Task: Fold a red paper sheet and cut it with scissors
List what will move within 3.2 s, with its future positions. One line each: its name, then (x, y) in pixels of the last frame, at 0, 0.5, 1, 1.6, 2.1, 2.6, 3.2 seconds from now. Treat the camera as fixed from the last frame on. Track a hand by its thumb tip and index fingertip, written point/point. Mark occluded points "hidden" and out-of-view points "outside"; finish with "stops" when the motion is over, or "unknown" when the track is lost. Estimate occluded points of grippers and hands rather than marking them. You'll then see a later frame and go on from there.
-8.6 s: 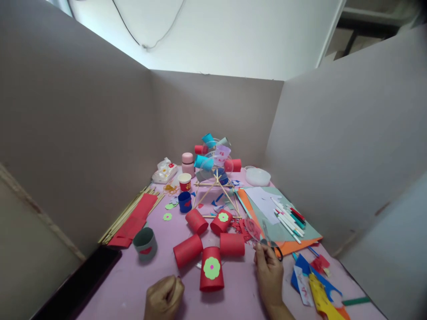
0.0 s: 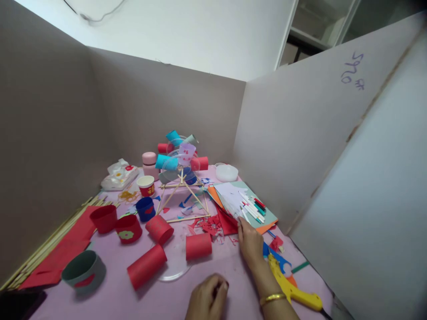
red paper sheet: (227, 222) (228, 224) (226, 222) (224, 221) (224, 219) (224, 216) (225, 209)
left hand: (226, 276)/(231, 276) (238, 229)/(230, 221) (236, 221)/(231, 217) (231, 219)/(228, 218) unknown
right hand: (241, 224)/(239, 218) (240, 227)/(238, 221) (240, 230)/(239, 223) (238, 235)/(237, 225) (241, 229)/(239, 219) stops

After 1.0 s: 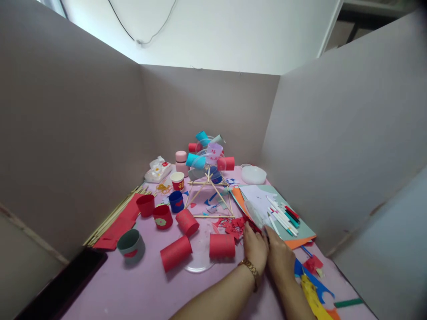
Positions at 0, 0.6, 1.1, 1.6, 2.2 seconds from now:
red paper sheet: (251, 224) (248, 222) (248, 220) (249, 218) (250, 211)

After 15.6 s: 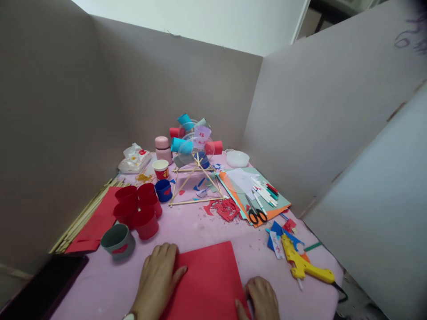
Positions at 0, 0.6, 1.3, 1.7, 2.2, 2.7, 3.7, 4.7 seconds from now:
red paper sheet: (206, 284) (206, 267) (205, 261) (205, 264) (206, 259) (206, 260) (207, 270) (206, 257)
left hand: (180, 264)/(179, 260) (185, 241)/(184, 231) (178, 234)/(183, 241) (178, 236)/(185, 236) (183, 239)/(184, 234) (184, 239)/(182, 234) (179, 238)/(185, 235) (178, 233)/(174, 232)
right hand: (243, 296)/(244, 298) (229, 233)/(226, 239) (231, 233)/(226, 234) (231, 234)/(228, 233) (235, 233)/(231, 234) (236, 236)/(230, 233) (233, 237)/(229, 234) (240, 231)/(238, 235)

